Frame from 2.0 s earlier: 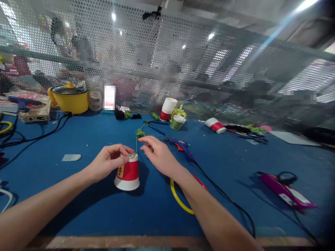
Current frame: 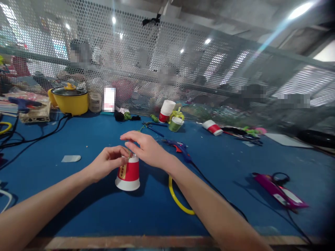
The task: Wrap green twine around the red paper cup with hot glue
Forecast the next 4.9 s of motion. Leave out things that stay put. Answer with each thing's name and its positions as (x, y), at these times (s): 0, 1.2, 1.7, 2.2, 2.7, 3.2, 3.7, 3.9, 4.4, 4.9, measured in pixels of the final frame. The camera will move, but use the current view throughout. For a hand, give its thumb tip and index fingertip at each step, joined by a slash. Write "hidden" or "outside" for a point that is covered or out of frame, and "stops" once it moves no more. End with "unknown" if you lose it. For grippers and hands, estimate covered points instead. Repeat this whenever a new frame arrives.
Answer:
red and white paper cup: (128, 174) (129, 164) stops
blue hot glue gun: (180, 148) (172, 145) (160, 162) (160, 163) (160, 163) (158, 164) (160, 164) (161, 164) (163, 160) (163, 161)
left hand: (131, 159)/(129, 160) (127, 151)/(126, 151) (127, 150)/(123, 152) (128, 150)/(122, 152) (130, 155)/(124, 151) stops
right hand: (127, 142)/(120, 141) (164, 152)/(161, 152) (150, 168)/(148, 168) (151, 168)/(151, 171) (151, 168)/(150, 172) (150, 168)/(150, 176) (151, 169)/(152, 177) (151, 169)/(151, 174) (154, 166)/(156, 175) (154, 166)/(155, 175)

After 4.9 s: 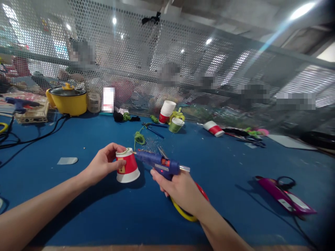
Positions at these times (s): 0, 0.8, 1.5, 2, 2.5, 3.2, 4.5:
blue hot glue gun: (162, 164) (159, 166) (162, 162) (167, 154) (178, 139) (176, 148) (176, 148)
left hand: (128, 160)/(121, 154) (128, 160)/(121, 154) (127, 161)/(121, 154) (126, 161)/(120, 154) (127, 162)/(123, 146) (128, 164)/(125, 146) (128, 165)/(127, 146)
right hand: (152, 169)/(154, 178) (149, 172)/(147, 175) (153, 168)/(154, 175) (155, 161)/(154, 164) (173, 140)/(175, 149) (144, 143)/(136, 144) (139, 153)/(141, 155)

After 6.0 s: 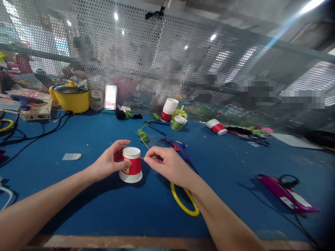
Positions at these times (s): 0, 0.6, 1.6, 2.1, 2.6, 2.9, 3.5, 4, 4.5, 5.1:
red and white paper cup: (131, 165) (131, 166) (132, 170) (132, 172) (131, 166) (132, 166) stops
left hand: (133, 163)/(130, 144) (133, 164)/(131, 144) (131, 163)/(132, 144) (131, 165)/(135, 145) (133, 163)/(132, 143) (134, 166)/(133, 144) (130, 158)/(129, 144) (129, 159)/(128, 151) (129, 158)/(130, 152) (128, 158)/(131, 153)
right hand: (146, 158)/(148, 164) (145, 154)/(146, 159) (142, 153)/(137, 154) (143, 156)/(140, 160) (141, 155)/(138, 158) (142, 154)/(139, 157) (141, 153)/(138, 155) stops

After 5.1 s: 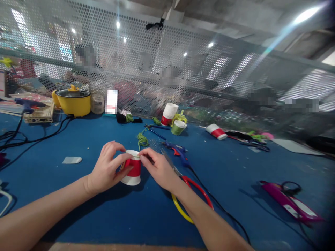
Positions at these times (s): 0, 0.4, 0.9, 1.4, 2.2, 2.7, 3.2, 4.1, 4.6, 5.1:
left hand: (128, 162)/(131, 158) (128, 163)/(131, 158) (128, 163)/(131, 158) (128, 164)/(134, 158) (129, 164)/(134, 160) (129, 164)/(134, 160) (129, 165)/(136, 159) (130, 167)/(137, 161) (128, 158)/(126, 145) (135, 169)/(132, 148)

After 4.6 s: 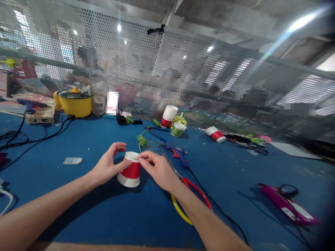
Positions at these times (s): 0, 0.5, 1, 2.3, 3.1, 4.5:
red and white paper cup: (130, 170) (132, 170) (127, 166) (126, 165) (126, 165) (124, 154)
left hand: (129, 159)/(127, 146) (135, 170)/(132, 149) (135, 168)/(127, 146) (134, 166)/(125, 145) (135, 165)/(125, 145) (129, 155)/(125, 143)
right hand: (140, 159)/(136, 161) (141, 159)/(137, 161) (145, 157)/(140, 153) (134, 164)/(127, 157) (135, 164)/(127, 157) (135, 170)/(132, 164)

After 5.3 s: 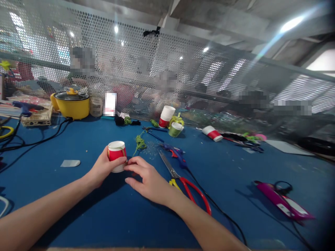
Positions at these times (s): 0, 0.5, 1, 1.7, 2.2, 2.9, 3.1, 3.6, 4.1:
red and white paper cup: (117, 156) (119, 155) (123, 157) (124, 157) (124, 157) (124, 157) (124, 158) stops
blue hot glue gun: (176, 152) (176, 152) (175, 151) (156, 160) (154, 161) (153, 162) (155, 160) (157, 159) (158, 160)
left hand: (128, 156)/(121, 149) (128, 156)/(122, 145) (129, 160)/(127, 147) (130, 158)/(129, 145) (130, 160)/(128, 145) (131, 161)/(127, 146) (131, 160)/(127, 146) (131, 162)/(130, 148) (131, 163)/(131, 150)
right hand: (127, 179)/(122, 172) (151, 143)/(148, 137) (175, 154)/(177, 153) (148, 167)/(147, 169) (147, 168)/(144, 169) (146, 168)/(144, 172) (147, 166)/(145, 169) stops

